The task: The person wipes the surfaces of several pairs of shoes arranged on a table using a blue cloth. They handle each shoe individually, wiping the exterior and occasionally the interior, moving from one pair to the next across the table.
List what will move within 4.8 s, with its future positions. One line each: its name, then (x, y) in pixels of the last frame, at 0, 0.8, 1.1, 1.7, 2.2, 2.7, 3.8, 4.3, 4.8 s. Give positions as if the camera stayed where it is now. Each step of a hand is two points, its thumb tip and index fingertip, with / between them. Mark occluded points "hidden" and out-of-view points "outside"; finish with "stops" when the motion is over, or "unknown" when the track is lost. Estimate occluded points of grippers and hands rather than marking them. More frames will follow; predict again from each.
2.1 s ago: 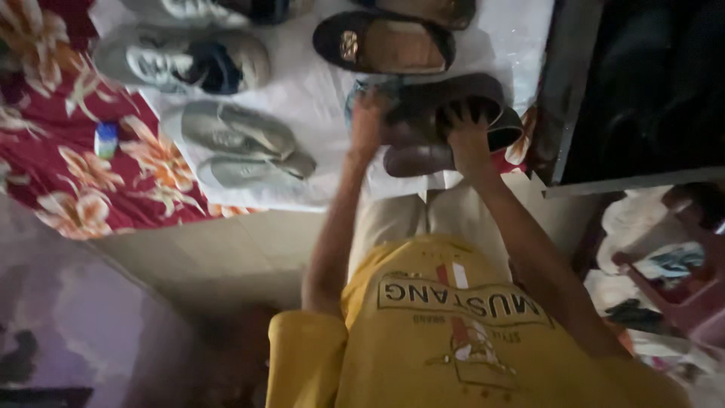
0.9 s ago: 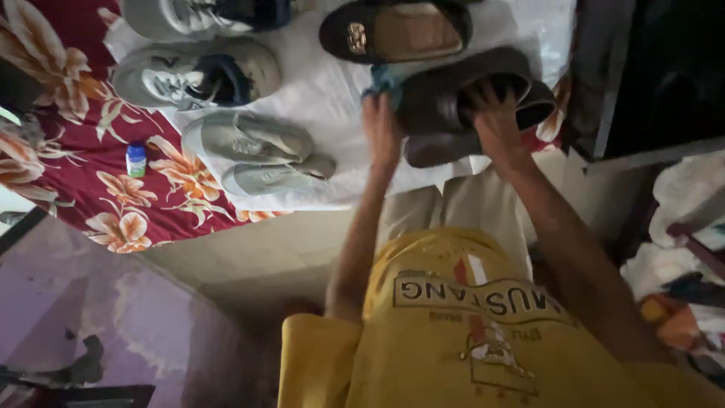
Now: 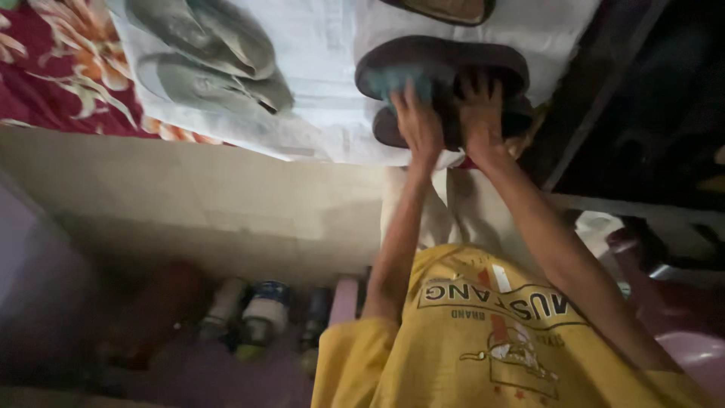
blue cloth: (399, 84) (408, 116) (416, 120) (405, 112) (404, 118) (380, 133) (442, 68) (405, 20) (392, 12)
dark brown loafer: (442, 68) (453, 63) (450, 61) (456, 62) (458, 48) (457, 46) (490, 55) (508, 66) (499, 60)
dark brown loafer: (449, 125) (449, 125) (449, 125) (449, 125) (404, 116) (396, 123) (344, 120) stops
left hand: (421, 101)/(410, 75) (429, 136)/(418, 110) (434, 140)/(424, 114) (418, 117)/(406, 94) (417, 133)/(400, 113) (384, 146)/(364, 130) (458, 94)/(441, 73) (400, 29)/(392, 23) (402, 31)/(389, 19)
right hand: (462, 112)/(453, 90) (475, 121)/(458, 95) (479, 117)/(466, 91) (486, 121)/(469, 96) (468, 126)/(460, 107) (448, 125)/(445, 113) (516, 88)/(505, 89) (536, 64)/(526, 83) (522, 51)/(510, 75)

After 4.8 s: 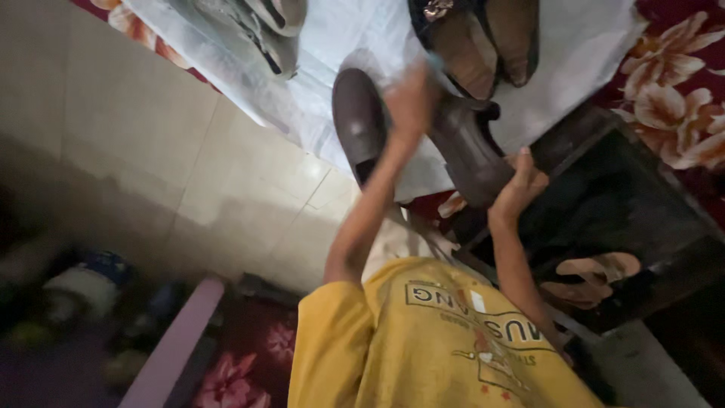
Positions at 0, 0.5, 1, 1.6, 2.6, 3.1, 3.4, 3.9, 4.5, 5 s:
blue cloth: (432, 63) (492, 148) (503, 155) (426, 60) (482, 134) (415, 99) (412, 85) (409, 119) (426, 170) (397, 86)
dark brown loafer: (469, 145) (461, 126) (458, 123) (466, 148) (458, 119) (469, 131) (450, 160) stops
dark brown loafer: (360, 125) (360, 125) (360, 125) (360, 125) (360, 125) (406, 133) (403, 151) (389, 150) (384, 140) (384, 154)
left hand: (432, 83)/(426, 67) (464, 138)/(465, 121) (492, 170)/(495, 156) (439, 72)/(429, 59) (488, 158)/(481, 144) (419, 117)/(414, 98) (395, 117)/(407, 102) (403, 130)/(411, 126) (409, 168)/(415, 164) (384, 118)/(388, 100)
right hand: (527, 154)/(506, 166) (537, 152)/(524, 172) (534, 152)/(518, 171) (528, 161)/(508, 170) (533, 156)/(513, 164) (479, 164)/(488, 158) (426, 202)/(438, 189) (369, 193)/(373, 174) (366, 194)/(372, 179) (367, 196)/(375, 184)

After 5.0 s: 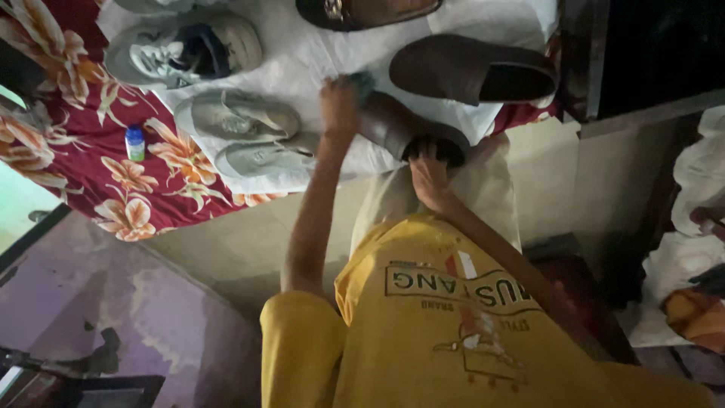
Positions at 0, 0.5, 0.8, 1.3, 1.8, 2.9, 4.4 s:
blue cloth: (358, 85) (352, 105) (342, 98) (395, 142) (337, 80) (396, 109) (360, 123)
dark brown loafer: (472, 70) (472, 70) (472, 70) (472, 70) (472, 70) (472, 70) (439, 73)
left hand: (370, 114)/(363, 98) (371, 128)/(371, 108) (359, 126)/(350, 108) (393, 159)/(392, 136) (348, 98)/(341, 83) (394, 114)/(385, 101) (374, 150)/(363, 127)
right hand: (416, 168)/(416, 153) (409, 163)/(408, 153) (414, 171)/(411, 153) (439, 167)/(427, 165) (429, 121)/(434, 130) (458, 110)/(454, 124) (441, 123)/(444, 99)

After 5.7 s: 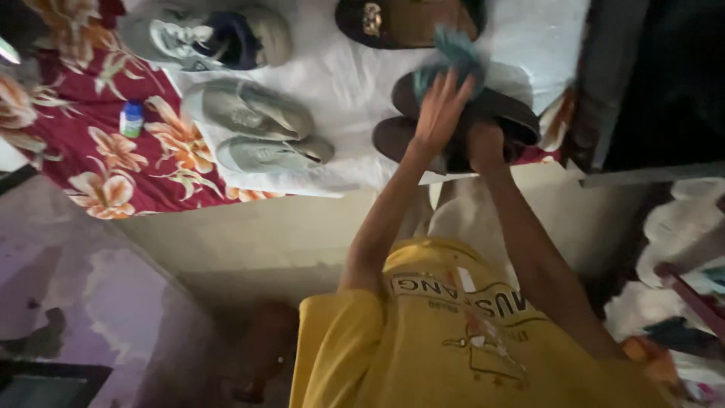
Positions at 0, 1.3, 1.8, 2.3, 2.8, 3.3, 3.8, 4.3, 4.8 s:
blue cloth: (451, 63) (441, 72) (419, 109) (399, 126) (291, 138) (356, 138) (370, 90) (335, 74) (319, 77)
dark brown loafer: (476, 108) (482, 100) (475, 99) (465, 98) (505, 90) (595, 80) stops
dark brown loafer: (436, 145) (436, 145) (436, 145) (436, 145) (465, 126) (568, 113) stops
light grey lace-up canvas shoe: (247, 110) (247, 110) (247, 110) (247, 110) (247, 110) (247, 110) (344, 107) (358, 107) (352, 100)
left hand: (448, 101)/(462, 78) (446, 107)/(456, 84) (422, 139)/(431, 117) (406, 153)/(410, 135) (321, 146)/(290, 132) (372, 143)/(347, 129) (372, 122)/(369, 101) (340, 103)/(327, 85) (345, 114)/(343, 105)
right hand: (469, 133)/(470, 123) (472, 127)/(471, 121) (474, 126)/(473, 117) (468, 126)/(468, 116) (499, 124)/(510, 114) (441, 138)/(435, 135) (404, 154)/(380, 124) (400, 154)/(384, 124) (407, 160)/(386, 128)

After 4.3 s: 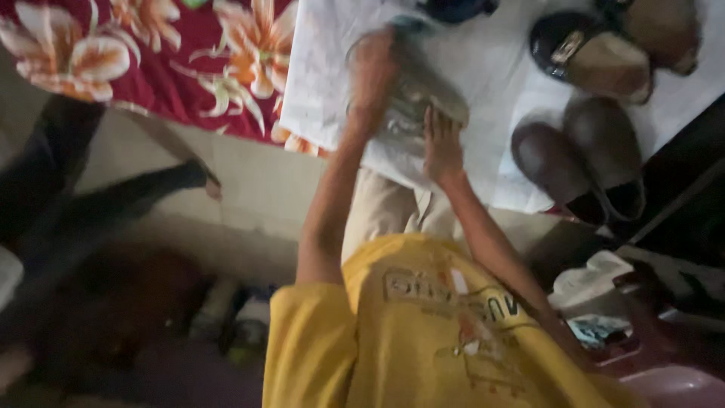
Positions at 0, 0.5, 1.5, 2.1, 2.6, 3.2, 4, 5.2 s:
blue cloth: (406, 34) (388, 27) (418, 105) (389, 84) (457, 81) (429, 49) hidden (388, 96)
light grey lace-up canvas shoe: (417, 79) (418, 69) (425, 64) (410, 84) (407, 99) (426, 117) (417, 97) (401, 98)
light grey lace-up canvas shoe: (397, 122) (397, 122) (397, 122) (397, 122) (397, 122) (397, 122) (397, 122) (387, 97)
left hand: (393, 65)/(392, 40) (393, 79)/(394, 69) (415, 132)/(412, 119) (382, 102)/(373, 81) (464, 112)/(450, 88) (435, 76)/(434, 57) (379, 60)/(379, 47) (380, 109)/(378, 92)
right hand: (427, 145)/(430, 109) (432, 153)/(430, 114) (437, 134)/(432, 97) (436, 114)/(432, 83) (480, 107)/(479, 107) (500, 103)/(499, 123) (458, 142)/(466, 120) (426, 180)/(421, 150)

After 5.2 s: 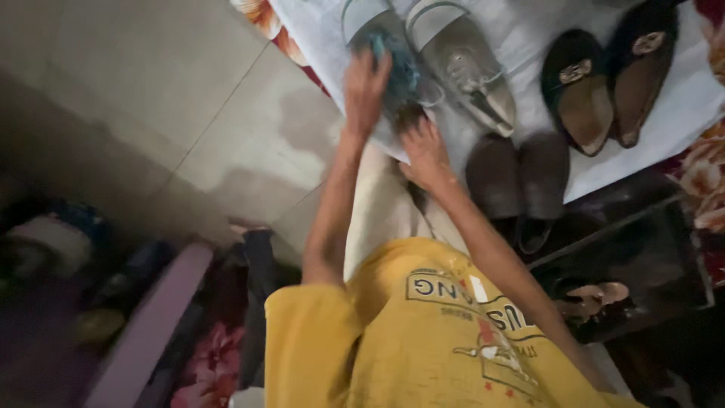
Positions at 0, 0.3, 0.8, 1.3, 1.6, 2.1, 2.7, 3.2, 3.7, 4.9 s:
blue cloth: (392, 61) (406, 95) (401, 85) (408, 95) (391, 31) (449, 94) (375, 57) (479, 45) (497, 59) (447, 52)
light grey lace-up canvas shoe: (464, 66) (464, 66) (464, 66) (464, 66) (464, 66) (464, 66) (464, 66) (459, 74) (474, 92) (476, 102)
light grey lace-up canvas shoe: (387, 62) (386, 60) (394, 70) (391, 71) (414, 86) (401, 68) (400, 98) (397, 103) (393, 120) (372, 112)
left hand: (376, 74)/(383, 53) (393, 106)/(401, 84) (382, 94)/(385, 71) (401, 138)/(404, 99) (387, 70)/(386, 21) (442, 124)/(449, 96) (375, 73)/(368, 55) (479, 79)/(508, 53) (461, 97)/(487, 79) (424, 91)/(441, 75)
right hand: (402, 167)/(404, 134) (403, 164)/(402, 126) (411, 156)/(412, 127) (445, 144)/(445, 136) (451, 139)/(457, 129) (462, 133)/(470, 125) (443, 159)/(442, 149) (435, 129)/(468, 98) (440, 134)/(455, 114) (389, 157)/(423, 119)

